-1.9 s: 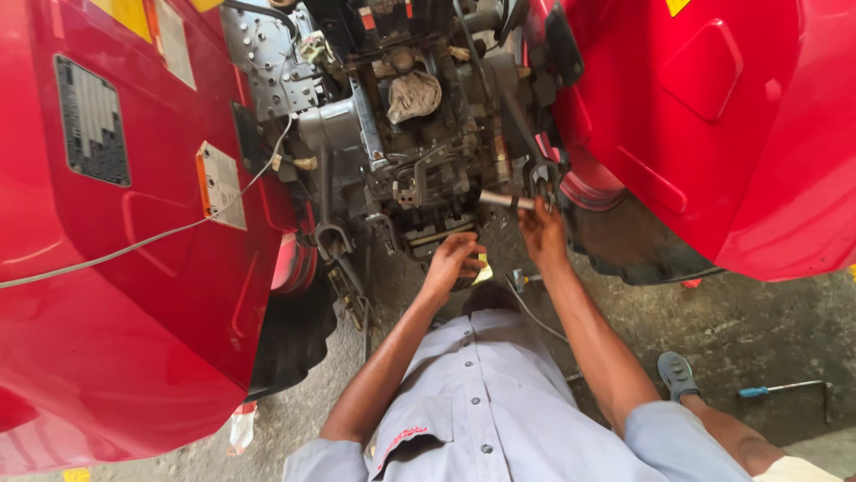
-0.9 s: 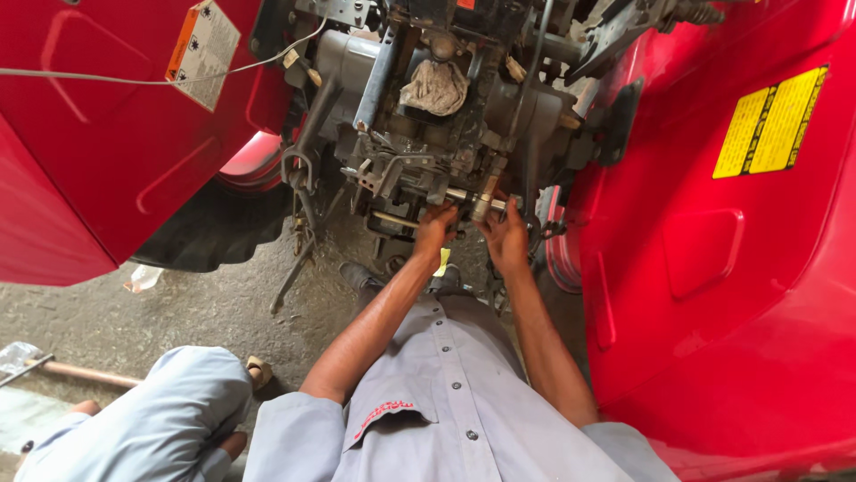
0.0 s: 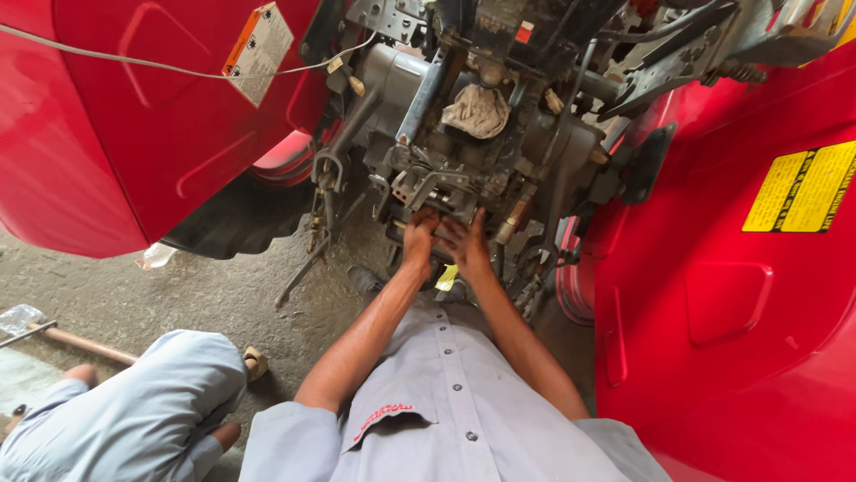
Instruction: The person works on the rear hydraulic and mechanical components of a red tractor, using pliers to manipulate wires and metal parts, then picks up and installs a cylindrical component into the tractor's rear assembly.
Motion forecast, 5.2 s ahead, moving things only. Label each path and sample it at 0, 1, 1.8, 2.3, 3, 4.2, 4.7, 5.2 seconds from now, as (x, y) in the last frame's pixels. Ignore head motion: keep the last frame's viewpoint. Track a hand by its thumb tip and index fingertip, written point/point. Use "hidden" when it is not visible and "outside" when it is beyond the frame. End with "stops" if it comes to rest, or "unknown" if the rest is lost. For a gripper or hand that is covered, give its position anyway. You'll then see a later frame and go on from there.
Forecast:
shiny cylindrical steel pin: (448, 214) (465, 206) (464, 202) (466, 201) (469, 200) (457, 194) (471, 190) (466, 196)
left hand: (433, 218)/(433, 209) (443, 195)/(447, 192) (444, 194)/(450, 189) (441, 194)/(447, 189) (442, 187)/(447, 186) (437, 194)/(435, 186) (457, 184)/(457, 182) (442, 195)/(443, 189)
right hand: (484, 212)/(450, 212) (491, 216)/(488, 208) (489, 226)/(498, 206) (474, 239)/(494, 208) (480, 242)/(498, 207) (492, 215)/(499, 196) (504, 207)/(505, 191) (498, 211)/(497, 196)

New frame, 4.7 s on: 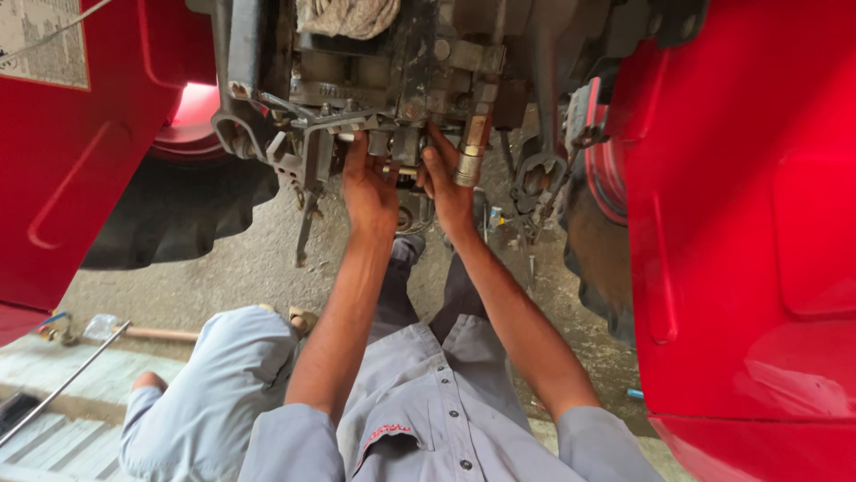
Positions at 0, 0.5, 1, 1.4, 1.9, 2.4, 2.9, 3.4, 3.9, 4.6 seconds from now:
left hand: (357, 139)/(367, 130) (363, 147)/(369, 136) (346, 186)/(357, 173) (322, 172)/(311, 145) (329, 172)/(330, 146) (311, 174)/(315, 144) (310, 182)/(313, 146) (301, 172)/(307, 139) (325, 181)/(326, 138) (332, 193)/(343, 153)
right hand: (426, 152)/(433, 124) (423, 158)/(426, 133) (402, 186)/(432, 159) (400, 173)/(421, 152) (402, 171)/(446, 156) (374, 154)/(415, 141) (379, 157)/(423, 147) (373, 157)/(418, 144) (390, 160)/(434, 142) (452, 167)/(459, 154)

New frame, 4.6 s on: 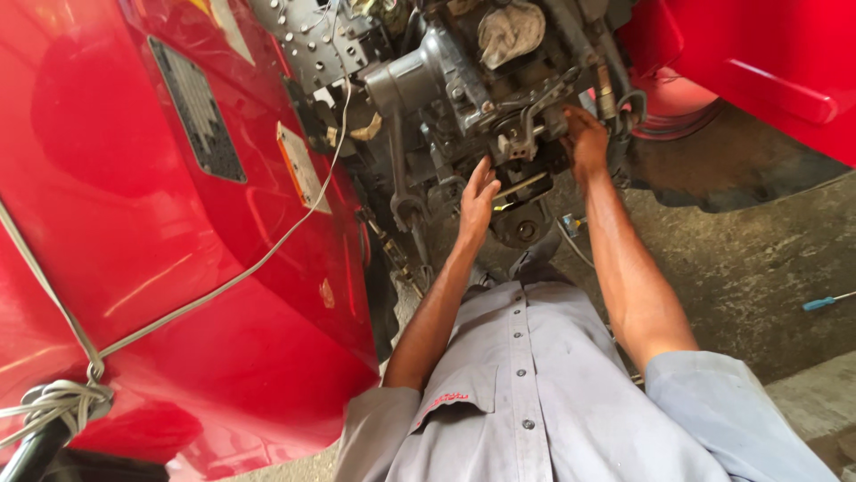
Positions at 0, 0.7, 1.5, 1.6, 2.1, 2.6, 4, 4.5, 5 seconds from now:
left hand: (497, 182)/(485, 157) (500, 170)/(484, 158) (488, 164)/(472, 161) (489, 164)/(474, 160) (504, 167)/(487, 156) (498, 172)/(493, 160) (513, 185)/(510, 172) (494, 168)/(481, 152) (485, 143)/(453, 137)
right hand: (569, 113)/(564, 108) (558, 115)/(549, 113) (549, 132)/(540, 131) (549, 134)/(537, 131) (566, 122)/(552, 113) (561, 117)/(571, 88) (562, 115)/(570, 93) (542, 121)/(552, 93) (518, 127)/(523, 101)

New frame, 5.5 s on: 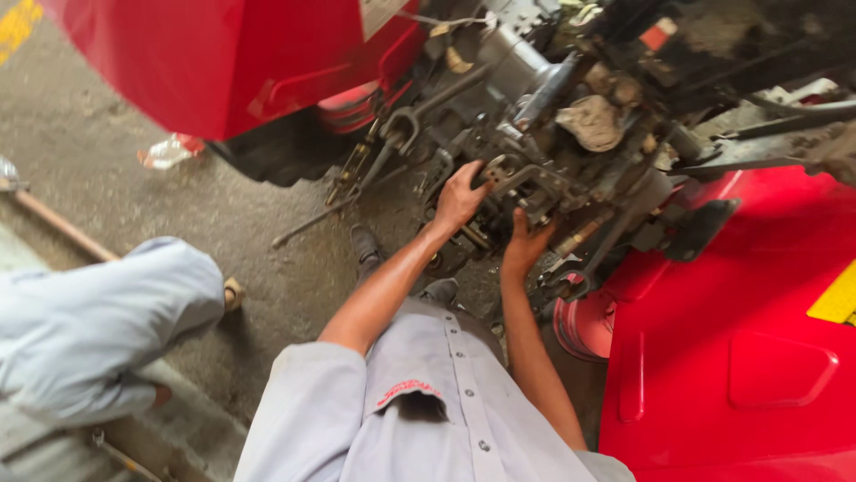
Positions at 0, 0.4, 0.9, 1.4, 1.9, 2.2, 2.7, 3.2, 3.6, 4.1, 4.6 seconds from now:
shiny cylindrical steel pin: (516, 199) (520, 201) (525, 200) (521, 201) (522, 200) (522, 199) (524, 204) (532, 203) (532, 207) (541, 208) (536, 203)
left hand: (490, 184)/(480, 160) (495, 183)/(490, 171) (496, 188)/(493, 164) (496, 185)/(492, 169) (494, 184)/(490, 167) (493, 183)/(491, 172) (493, 184)/(491, 169) (496, 181)/(491, 163) (495, 181)/(490, 163) (507, 174)/(498, 154) (502, 174)/(493, 154)
right hand: (519, 211)/(554, 204) (525, 215)/(546, 206) (532, 216)/(553, 211) (526, 215)/(547, 215) (530, 215)/(553, 209) (524, 213)/(558, 221) (525, 217)/(559, 223) (528, 216)/(565, 220) (527, 217)/(565, 221) (550, 222)/(564, 212) (562, 213)/(560, 203)

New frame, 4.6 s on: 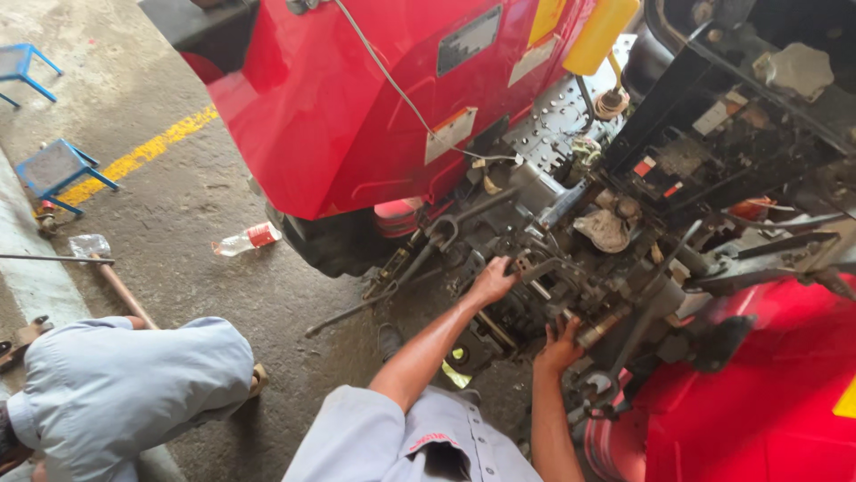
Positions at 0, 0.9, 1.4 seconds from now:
shiny cylindrical steel pin: (554, 303) (564, 321) (585, 338)
right hand: (578, 313)/(576, 306) (583, 353)/(591, 341) (589, 356)/(601, 348)

